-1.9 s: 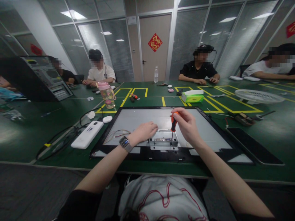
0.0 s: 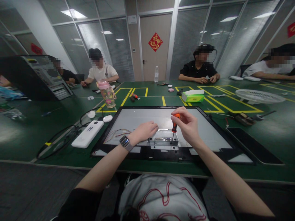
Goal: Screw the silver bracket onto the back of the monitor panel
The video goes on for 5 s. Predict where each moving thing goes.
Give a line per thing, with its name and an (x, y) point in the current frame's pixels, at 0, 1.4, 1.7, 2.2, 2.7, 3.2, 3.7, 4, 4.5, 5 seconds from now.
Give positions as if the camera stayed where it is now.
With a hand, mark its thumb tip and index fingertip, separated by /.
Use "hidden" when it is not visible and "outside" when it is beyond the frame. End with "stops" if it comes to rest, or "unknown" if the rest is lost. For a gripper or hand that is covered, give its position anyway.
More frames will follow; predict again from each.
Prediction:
right hand: (172, 116)/(171, 115) (175, 113)/(173, 114) (178, 112)/(173, 113) (176, 112)/(168, 112) (173, 115)/(172, 113) (173, 115)/(172, 113) (178, 113)/(170, 113) (173, 115)/(171, 114) (176, 113)/(172, 114) (175, 113)/(170, 110)

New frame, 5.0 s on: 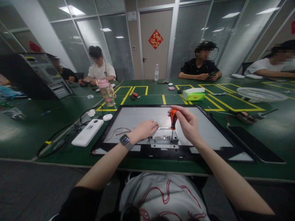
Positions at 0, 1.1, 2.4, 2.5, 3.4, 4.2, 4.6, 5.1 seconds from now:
orange and black screwdriver: (173, 124) (172, 122) (164, 126) stops
right hand: (176, 112)/(170, 108) (168, 122)/(165, 114) (164, 123)/(166, 114) (165, 124)/(165, 115) (161, 116)/(158, 115) (166, 117)/(162, 116) (163, 117)/(160, 113) (165, 115)/(160, 111)

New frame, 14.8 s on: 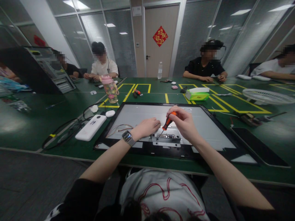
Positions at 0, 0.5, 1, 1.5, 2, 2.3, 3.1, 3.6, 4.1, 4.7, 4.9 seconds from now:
orange and black screwdriver: (167, 124) (165, 123) (165, 123) (164, 122) (173, 119) (176, 120) (174, 123) (174, 123) (175, 124) (176, 124) (178, 125)
right hand: (169, 115)/(167, 113) (171, 115)/(166, 112) (172, 114)/(164, 111) (168, 117)/(162, 109) (175, 111)/(174, 101) (173, 113)/(172, 106) (169, 114)/(168, 112) (172, 112)/(170, 112) (173, 113)/(171, 112) (179, 111)/(174, 111) (180, 111)/(176, 112)

